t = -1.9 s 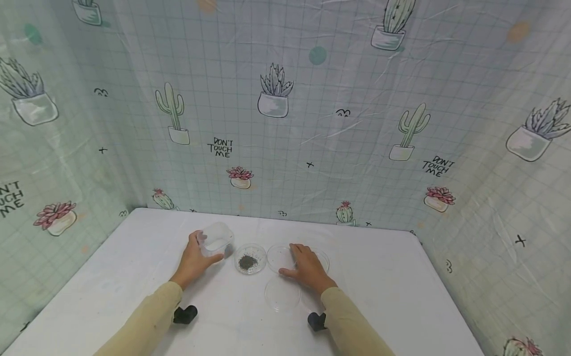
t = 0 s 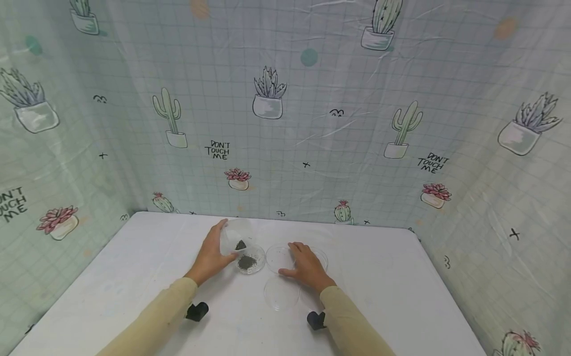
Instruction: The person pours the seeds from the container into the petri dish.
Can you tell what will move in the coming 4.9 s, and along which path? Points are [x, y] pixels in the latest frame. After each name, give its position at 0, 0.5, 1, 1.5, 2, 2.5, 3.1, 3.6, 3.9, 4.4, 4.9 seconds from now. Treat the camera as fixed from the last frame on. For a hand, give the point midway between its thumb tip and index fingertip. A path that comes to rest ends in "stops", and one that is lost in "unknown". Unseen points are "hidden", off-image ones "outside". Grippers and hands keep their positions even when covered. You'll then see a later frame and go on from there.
clear plastic seed container: [236, 237] [243, 237] [250, 239] [257, 242] [263, 246] [267, 249] [272, 251] stops
left hand: [230, 237] [236, 237] [243, 239] [250, 240] [259, 243] [263, 245] [266, 245] [270, 242] stops

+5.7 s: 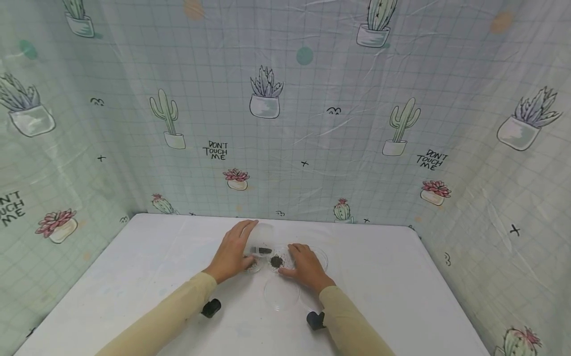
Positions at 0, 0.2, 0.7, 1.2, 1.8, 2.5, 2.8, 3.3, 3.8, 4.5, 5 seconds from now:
clear plastic seed container: [260, 242] [255, 239] [242, 237] [232, 238] [220, 240] [216, 244] [215, 245] [213, 247] stops
left hand: [254, 239] [248, 238] [236, 237] [225, 238] [213, 242] [207, 245] [206, 247] [206, 246] [214, 246] [232, 248] [245, 255]

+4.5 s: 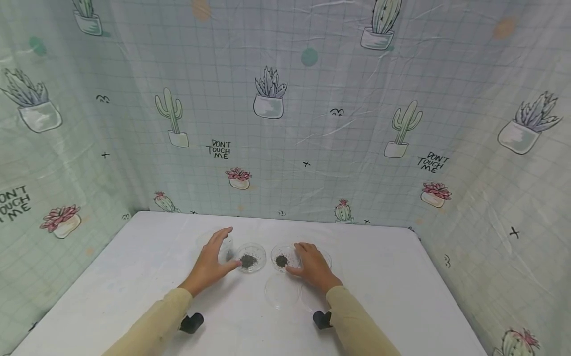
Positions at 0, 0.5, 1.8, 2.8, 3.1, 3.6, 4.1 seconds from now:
clear petri dish lid: [282, 292] [282, 292] [282, 292] [282, 292] [276, 288] [274, 267] [280, 262]
left hand: [234, 246] [247, 254] [277, 288] [280, 296] [276, 289] [274, 269] [277, 263]

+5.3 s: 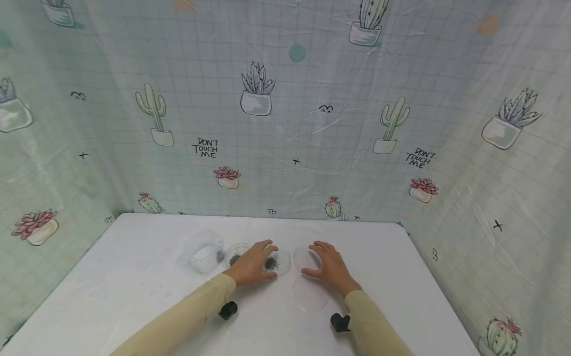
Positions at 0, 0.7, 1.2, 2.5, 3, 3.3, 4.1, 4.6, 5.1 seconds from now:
left hand: [275, 263] [275, 261] [275, 262] [257, 255] [247, 253] [241, 250] [219, 244] [211, 246] [203, 247]

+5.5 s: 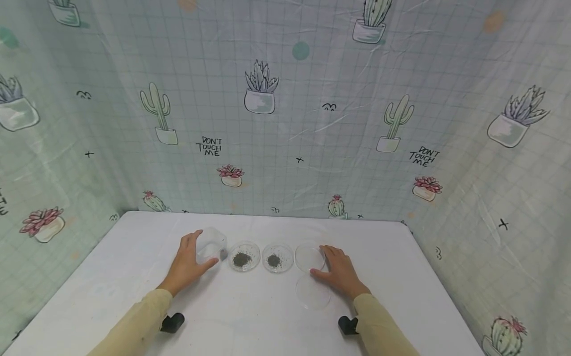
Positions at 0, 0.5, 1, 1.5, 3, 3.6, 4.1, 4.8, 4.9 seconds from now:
clear plastic seed container: [211, 245] [214, 242] [224, 237] [236, 235] [268, 238] [280, 239] [286, 242] [295, 243] [295, 243]
left hand: [205, 246] [210, 242] [220, 237] [231, 235] [263, 238] [274, 239] [282, 240] [290, 241] [291, 241]

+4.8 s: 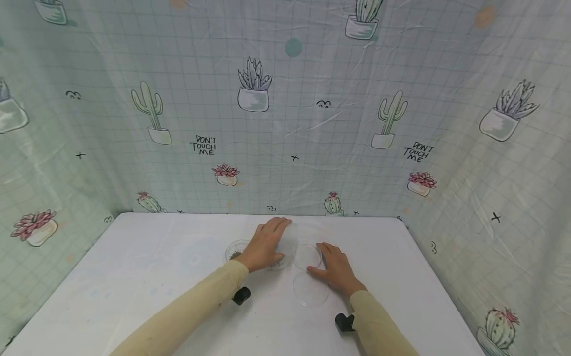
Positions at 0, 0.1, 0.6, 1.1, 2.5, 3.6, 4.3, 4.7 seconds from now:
clear plastic seed container: [291, 241] [292, 241] [297, 242] [301, 243] [302, 245] [285, 242] [271, 241] [263, 243]
left hand: [286, 239] [288, 239] [293, 239] [297, 240] [302, 240] [283, 237] [269, 238] [261, 241]

